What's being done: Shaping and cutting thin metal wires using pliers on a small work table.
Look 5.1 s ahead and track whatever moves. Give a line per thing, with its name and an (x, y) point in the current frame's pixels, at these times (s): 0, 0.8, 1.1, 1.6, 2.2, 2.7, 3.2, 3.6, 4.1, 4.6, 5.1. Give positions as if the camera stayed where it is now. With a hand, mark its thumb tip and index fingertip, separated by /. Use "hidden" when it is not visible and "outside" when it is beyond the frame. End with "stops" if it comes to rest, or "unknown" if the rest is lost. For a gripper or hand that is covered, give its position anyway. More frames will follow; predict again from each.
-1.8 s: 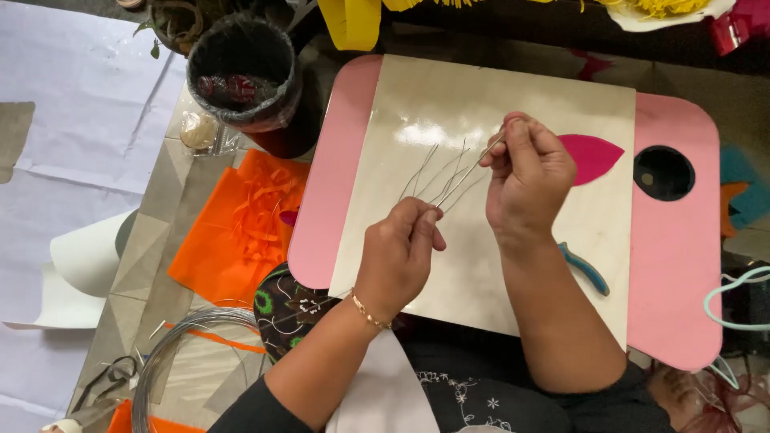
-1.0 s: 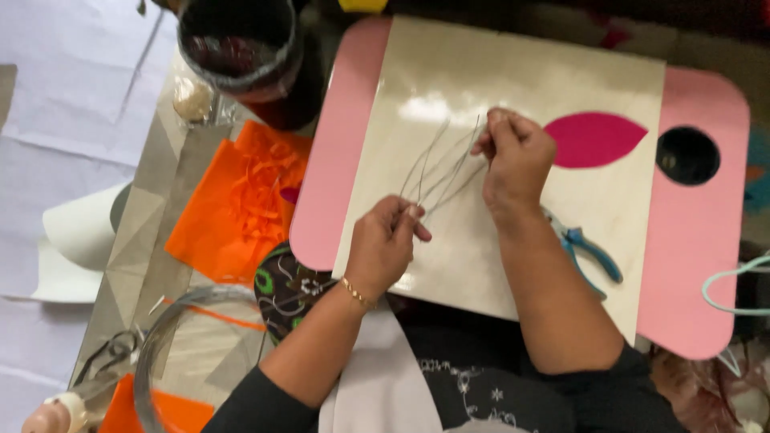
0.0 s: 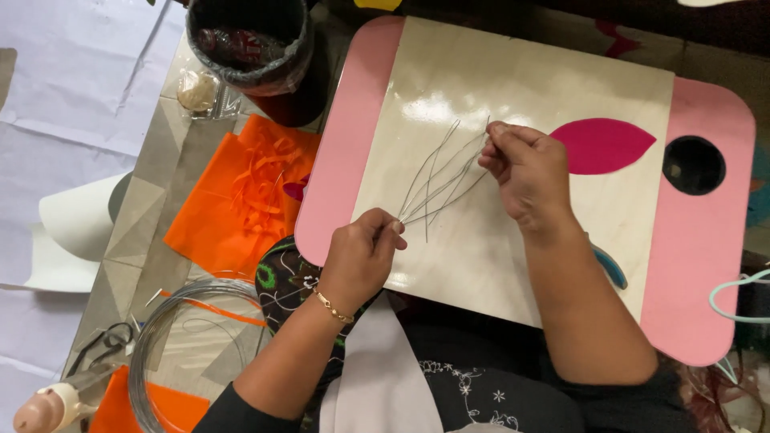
blue-handled needle-nose pliers: (605, 263) (565, 244) (503, 258) (467, 271) (456, 267) (459, 264) (458, 245) (451, 264) (443, 240) (447, 181) (442, 149)
thin silver wire piece: (445, 184) (456, 189) (452, 181) (453, 189) (452, 187) (460, 158) (487, 147) (475, 121) (461, 89) (446, 57) (392, 92)
left hand: (393, 226)/(400, 232) (405, 228)/(404, 236) (397, 231)/(413, 232) (400, 239)/(411, 204) (410, 238)/(407, 187) (417, 235)/(413, 247) (410, 233)/(414, 240) (413, 230)/(412, 240) (408, 196)/(400, 202) (401, 147)/(393, 156) (394, 149)/(396, 158)
right hand: (496, 128)/(491, 127) (561, 261)/(559, 241) (509, 286)/(488, 252) (484, 300)/(463, 267) (468, 295)/(455, 259) (458, 290)/(458, 258) (477, 253)/(473, 230) (441, 289)/(441, 280) (431, 271)/(434, 278) (461, 215)/(448, 186) (478, 139)/(481, 130)

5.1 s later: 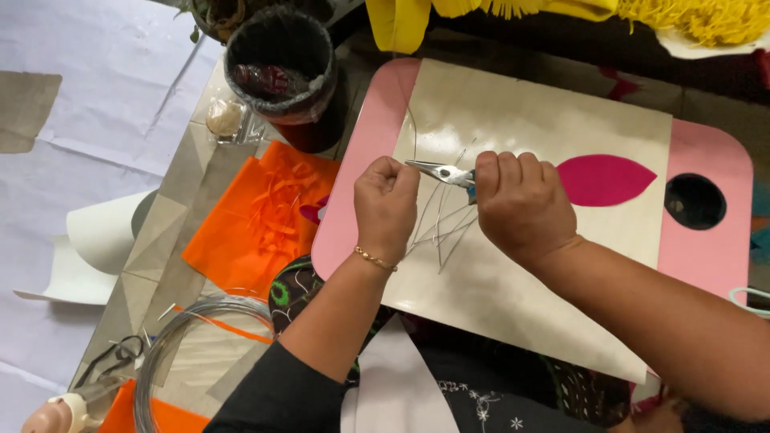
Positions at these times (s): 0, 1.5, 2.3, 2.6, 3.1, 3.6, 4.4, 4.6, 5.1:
blue-handled needle-nose pliers: (460, 178) (441, 300) (492, 299) (574, 287) (564, 317) stops
thin silver wire piece: (413, 126) (427, 221) (429, 202) stops
thin silver wire piece: hidden hidden hidden hidden (486, 182) (494, 202) (475, 192) (491, 187) (476, 200)
left hand: (411, 177)/(412, 185) (413, 136)/(419, 120) (406, 137)/(420, 119) (421, 153)/(442, 153) (461, 191)/(476, 192) (468, 220)/(474, 218) (443, 227)/(446, 214) (446, 218)/(462, 208) (437, 225)/(458, 221)
right hand: (489, 170)/(492, 162) (471, 317)/(444, 290) (503, 313)/(500, 267) (576, 301)/(580, 278) (538, 239)/(531, 218) (520, 176)/(517, 198) (517, 160)/(519, 181) (525, 162)/(531, 180) (474, 202)/(474, 182)

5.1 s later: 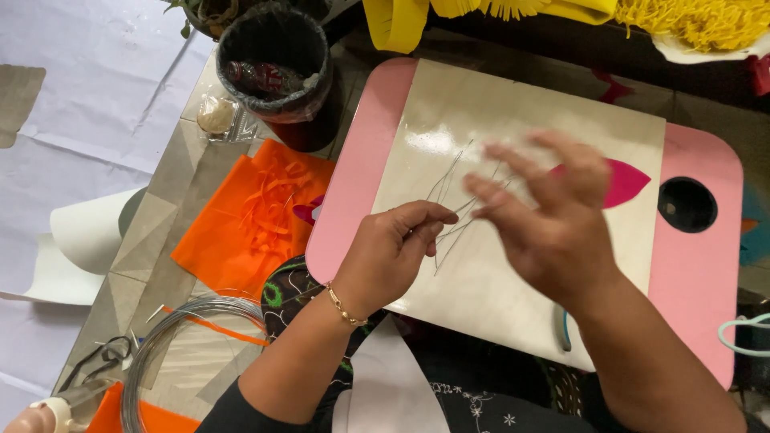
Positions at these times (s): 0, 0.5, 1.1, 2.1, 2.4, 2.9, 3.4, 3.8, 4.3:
blue-handled needle-nose pliers: (563, 325) (563, 325) (563, 325) (563, 325) (563, 325) (563, 325) (563, 325) (563, 325) (564, 269)
thin silver wire piece: (472, 202) (442, 225) (441, 236) (444, 256) (458, 234) (459, 224) (452, 224) (452, 232) (464, 226)
left hand: (432, 227)/(453, 223) (421, 237)/(427, 226) (422, 243)/(420, 249) (386, 248)/(393, 256) (392, 256)/(394, 256) (385, 246)/(387, 249) (385, 251)/(384, 255) (398, 266)/(399, 275) (404, 254)/(406, 261)
right hand: (469, 204)/(470, 184) (481, 206)/(463, 220) (495, 213)/(476, 235) (483, 258)/(478, 274) (514, 220)/(518, 238) (520, 200)/(527, 221) (510, 201)/(518, 215) (478, 176)/(476, 166) (552, 287)/(580, 263)

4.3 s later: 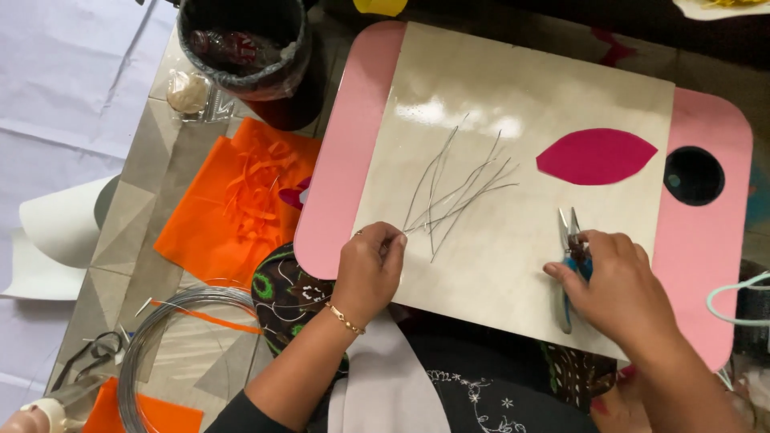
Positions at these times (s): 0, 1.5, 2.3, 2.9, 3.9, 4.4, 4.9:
blue-handled needle-nose pliers: (573, 256) (466, 284) (457, 276) (463, 290) (431, 228) (426, 253) (414, 241)
thin silver wire piece: (461, 207) (456, 204) (456, 203) (458, 207) (472, 167) (404, 172) (381, 163)
left hand: (399, 239)/(401, 246) (403, 243)/(404, 244) (409, 249)/(412, 250) (416, 262)/(410, 274) (386, 221)/(384, 234) (387, 218)/(370, 230) (378, 194)/(365, 206)
right hand: (553, 268)/(582, 241) (471, 308)/(454, 275) (453, 300)/(450, 264) (454, 311)/(450, 276) (460, 239)/(449, 217) (424, 273)/(415, 264) (401, 265)/(400, 263)

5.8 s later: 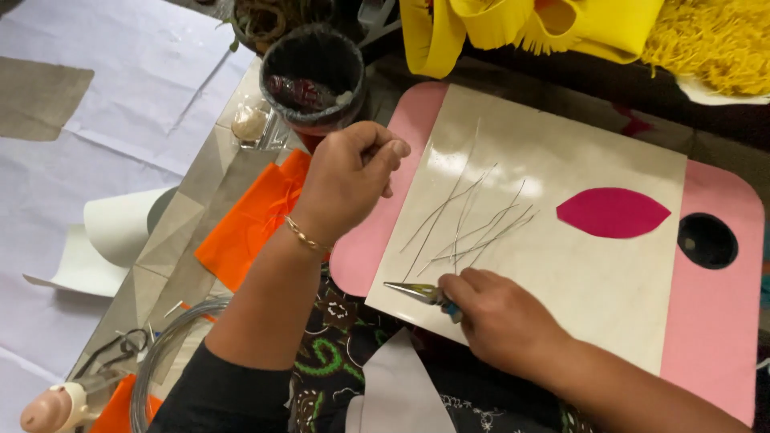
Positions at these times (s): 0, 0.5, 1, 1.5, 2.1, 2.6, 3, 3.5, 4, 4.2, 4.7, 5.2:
blue-handled needle-nose pliers: (439, 298) (416, 300) (510, 307) (567, 292) (582, 305) stops
thin silver wire piece: (443, 210) (474, 233) stops
long thin silver wire: hidden (450, 141) (478, 174) (506, 206) (513, 254) (486, 227) (472, 243) (462, 239) (465, 232) stops
left hand: (399, 146)/(401, 160) (436, 148)/(443, 160) (427, 149)/(440, 165) (488, 206)/(490, 217) (499, 256)/(510, 268) (424, 258)/(436, 254) (410, 264)/(420, 272) (417, 269)/(425, 275) (418, 265)/(418, 271) (416, 266)/(416, 273) (419, 266)/(420, 271) (415, 271)/(415, 279)
right hand: (476, 312)/(446, 297) (446, 313)/(424, 302) (508, 339)/(510, 292) (543, 318)/(575, 280) (526, 238)/(524, 248) (566, 187)/(548, 195) (516, 211)/(523, 215) (510, 207)/(515, 211) (518, 198)/(522, 203) (528, 193)/(529, 201) (527, 193)/(535, 200) (522, 195)/(521, 201)

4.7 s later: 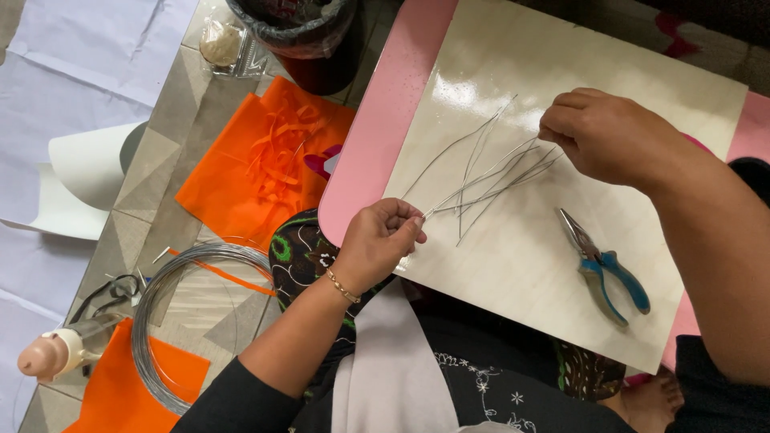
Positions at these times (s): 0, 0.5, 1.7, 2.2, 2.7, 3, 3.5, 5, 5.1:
blue-handled needle-nose pliers: (597, 261) (597, 261) (532, 293) (497, 272) (491, 268) (494, 267) (507, 275) (513, 276) (522, 234)
long thin silver wire: (479, 176) (474, 181) (520, 156) (530, 155) (538, 164) (542, 164) (540, 173) (468, 219) (462, 206)
left hand: (419, 219)/(421, 224) (415, 224)/(415, 233) (434, 221)/(433, 229) (445, 223)/(444, 230) (445, 225)/(444, 230) (448, 228)/(446, 231) (456, 234)/(456, 238) (462, 226)/(461, 234) (455, 218)/(458, 231)
right hand: (550, 133)/(557, 142) (543, 136)/(540, 142) (552, 296)/(510, 286) (499, 299)/(491, 263) (495, 296)/(490, 254) (511, 295)/(495, 253) (496, 300)/(510, 243) (498, 299)/(480, 302) (520, 257)/(517, 226)

